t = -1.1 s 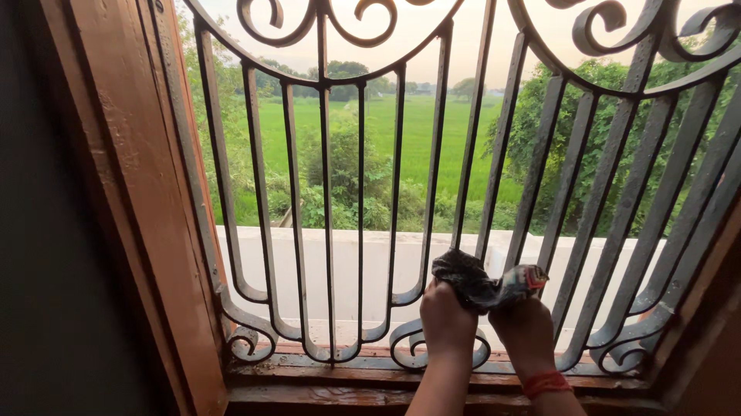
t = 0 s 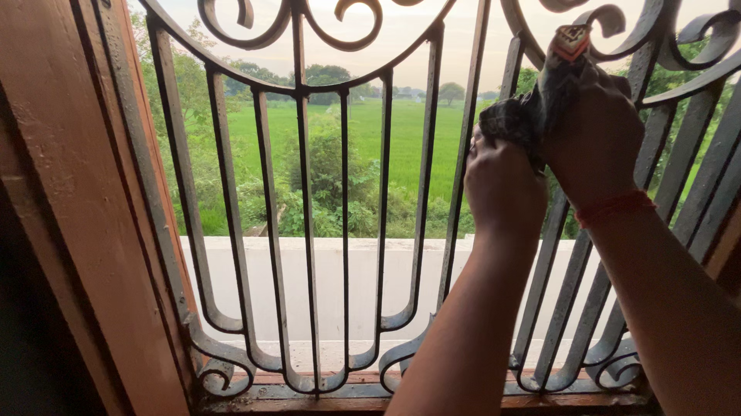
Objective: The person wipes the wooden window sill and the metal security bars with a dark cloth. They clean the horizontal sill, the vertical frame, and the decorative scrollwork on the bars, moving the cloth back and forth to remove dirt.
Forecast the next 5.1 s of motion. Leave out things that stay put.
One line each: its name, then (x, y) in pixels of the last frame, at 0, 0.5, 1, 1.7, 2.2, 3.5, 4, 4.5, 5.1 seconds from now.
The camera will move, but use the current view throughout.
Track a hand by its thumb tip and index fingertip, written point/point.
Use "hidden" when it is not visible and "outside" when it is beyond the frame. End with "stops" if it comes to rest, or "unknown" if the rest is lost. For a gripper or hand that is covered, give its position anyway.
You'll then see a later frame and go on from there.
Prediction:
dark cleaning cloth: (535, 106) (522, 141) (522, 170) (556, 141) (518, 214) (512, 250) (509, 281) (510, 311) (471, 336)
left hand: (524, 164)/(498, 138) (505, 180)/(492, 174) (527, 199)/(503, 189) (532, 165)/(507, 178) (488, 230)/(480, 242) (518, 247)/(497, 247) (501, 279)/(488, 283) (492, 328)/(491, 319) (464, 364)/(458, 360)
right hand: (529, 98)/(565, 82) (515, 152)/(530, 139) (522, 198)/(524, 191) (581, 151)/(587, 148) (535, 230)/(545, 241) (511, 268)/(532, 236) (510, 304)/(519, 293) (500, 344)/(501, 312) (469, 364)/(489, 314)

